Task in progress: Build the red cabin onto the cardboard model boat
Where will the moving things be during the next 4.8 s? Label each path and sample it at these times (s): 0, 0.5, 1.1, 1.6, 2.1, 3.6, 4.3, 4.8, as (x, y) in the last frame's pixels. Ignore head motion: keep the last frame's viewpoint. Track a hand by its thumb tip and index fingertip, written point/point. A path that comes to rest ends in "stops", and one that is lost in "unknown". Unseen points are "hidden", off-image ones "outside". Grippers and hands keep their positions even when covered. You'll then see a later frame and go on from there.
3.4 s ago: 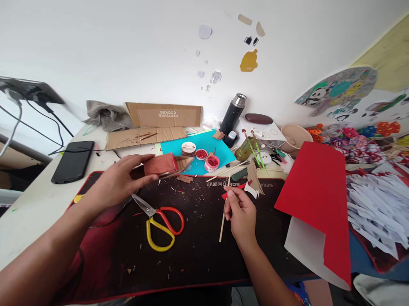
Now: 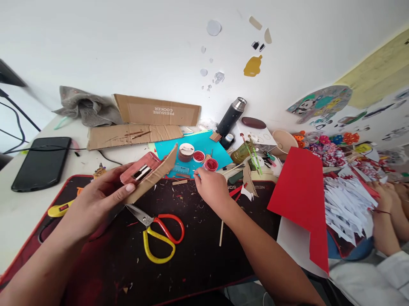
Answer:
cardboard model boat with red cabin: (144, 174) (150, 178) (152, 178) (164, 180) (175, 182) stops
left hand: (140, 179)/(139, 166) (139, 185)/(143, 170) (142, 187)/(147, 169) (161, 188)/(154, 171) (173, 193)/(165, 175) (174, 195)/(166, 175) (177, 195)/(167, 177) (178, 195)/(167, 177)
right hand: (196, 175)/(196, 176) (198, 172)/(197, 173) (195, 174)/(194, 173) (184, 184)/(186, 188) (184, 185)/(182, 188) (184, 186)/(181, 187) (184, 187)/(181, 189) (184, 188)/(183, 190)

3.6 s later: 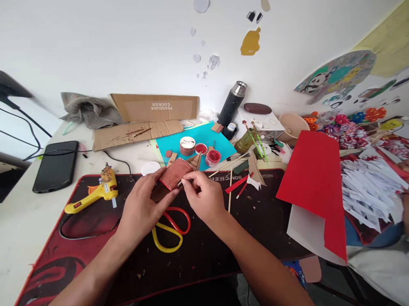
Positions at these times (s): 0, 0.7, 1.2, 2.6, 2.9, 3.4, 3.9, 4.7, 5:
left hand: (176, 188)/(167, 169) (179, 188)/(169, 171) (179, 188)/(169, 171) (180, 188)/(168, 171) (181, 188)/(170, 172) (178, 186)/(174, 174) (176, 185)/(178, 174) (179, 189)/(169, 173) (178, 190)/(169, 172)
right hand: (185, 179)/(183, 180) (186, 179)/(183, 181) (186, 180)/(184, 183) (185, 179)/(186, 182) (185, 179)/(186, 181) (196, 180)/(195, 182) (198, 183)/(198, 186) (186, 183)/(185, 183) (187, 183)/(186, 183)

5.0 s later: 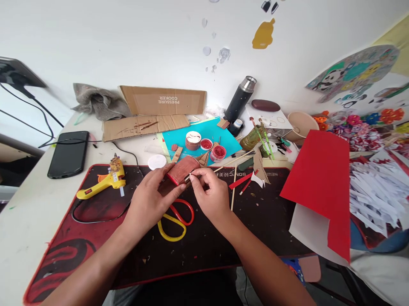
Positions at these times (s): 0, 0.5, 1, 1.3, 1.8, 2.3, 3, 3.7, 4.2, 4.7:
cardboard model boat with red cabin: (185, 172) (186, 172) (185, 173) (185, 173) (186, 176) (180, 169) (191, 155) (184, 137) (178, 140) (173, 143)
left hand: (184, 183)/(175, 165) (184, 184)/(175, 165) (185, 184)/(175, 166) (186, 184)/(176, 167) (185, 183)/(178, 168) (178, 178)/(169, 160) (186, 170)/(185, 144) (163, 150)/(163, 140) unknown
right hand: (192, 176)/(191, 176) (193, 176)/(191, 178) (193, 176)/(191, 177) (193, 176)/(191, 178) (194, 176)/(192, 177) (205, 182)/(203, 183) (206, 189)/(203, 191) (206, 192)/(204, 193) (202, 192)/(200, 194) (200, 191)/(199, 192)

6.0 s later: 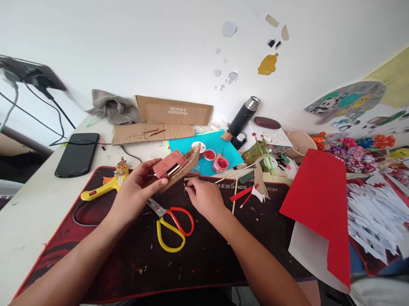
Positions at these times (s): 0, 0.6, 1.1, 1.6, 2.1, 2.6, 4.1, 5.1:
cardboard model boat with red cabin: (173, 168) (171, 169) (175, 171) (177, 172) (181, 175) (190, 182) (188, 189) (193, 197)
left hand: (170, 178)/(164, 160) (168, 176)/(166, 163) (171, 177)/(170, 165) (173, 177)/(171, 165) (178, 182)/(174, 167) (187, 197)/(180, 172) (193, 191)/(189, 180) (177, 177)/(185, 173)
right hand: (188, 188)/(187, 186) (191, 188)/(190, 186) (203, 188)/(203, 189) (205, 183)/(204, 183) (198, 187)/(197, 183) (198, 184)/(194, 187) (194, 194)/(191, 182) (206, 199)/(191, 196)

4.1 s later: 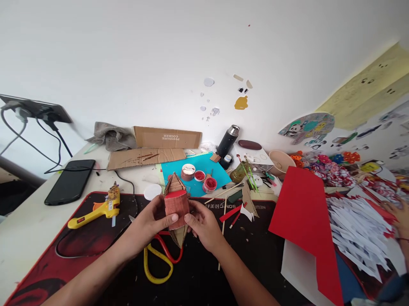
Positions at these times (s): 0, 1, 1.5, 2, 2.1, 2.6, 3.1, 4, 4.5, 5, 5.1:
cardboard model boat with red cabin: (177, 209) (181, 217) (179, 205) (181, 206) (177, 210) (175, 227) (179, 228) (185, 215) (185, 215) (182, 211) (176, 203)
left hand: (180, 210)/(178, 201) (166, 197)/(175, 194) (168, 199)/(170, 192) (152, 192)/(167, 193) (153, 192)/(165, 194) (163, 220)/(168, 219) (166, 222)/(171, 220) (172, 241)/(179, 199) (178, 232)/(182, 203) (174, 224)/(177, 197) (173, 217)/(172, 192)
right hand: (182, 213)/(181, 203) (192, 217)/(180, 217) (205, 208)/(188, 206) (205, 204)/(195, 201) (203, 206)/(194, 203) (204, 211)/(194, 215) (207, 209)/(193, 212) (213, 200)/(206, 217) (217, 202)/(206, 220) (214, 203)/(207, 217) (220, 200)/(209, 206)

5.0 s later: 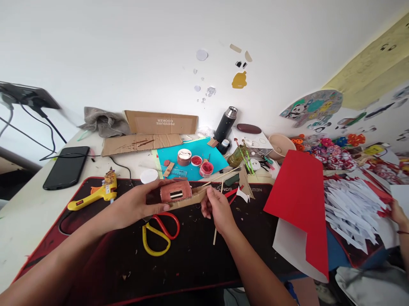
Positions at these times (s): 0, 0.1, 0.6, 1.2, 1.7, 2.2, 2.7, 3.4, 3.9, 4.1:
cardboard model boat with red cabin: (176, 194) (170, 186) (167, 184) (178, 191) (179, 194) (179, 193) (179, 194) (176, 189) (181, 187) (182, 188)
long thin wooden stick: (218, 212) (218, 212) (218, 212) (226, 193) (226, 203) stops
left hand: (168, 205)/(172, 181) (167, 199)/(167, 176) (166, 192)/(164, 174) (174, 201)/(175, 182) (175, 203)/(178, 182) (173, 208)/(176, 181) (170, 206)/(171, 177) (164, 195)/(170, 180) (164, 191)/(170, 180) (166, 192)/(170, 181)
right hand: (208, 185)/(203, 199) (215, 182)/(204, 189) (196, 206)/(192, 209) (207, 193)/(205, 191) (202, 188)/(200, 200) (203, 188)/(201, 200) (197, 189)/(195, 197) (194, 187)/(197, 197) (199, 184)/(200, 200) (198, 188)/(200, 202)

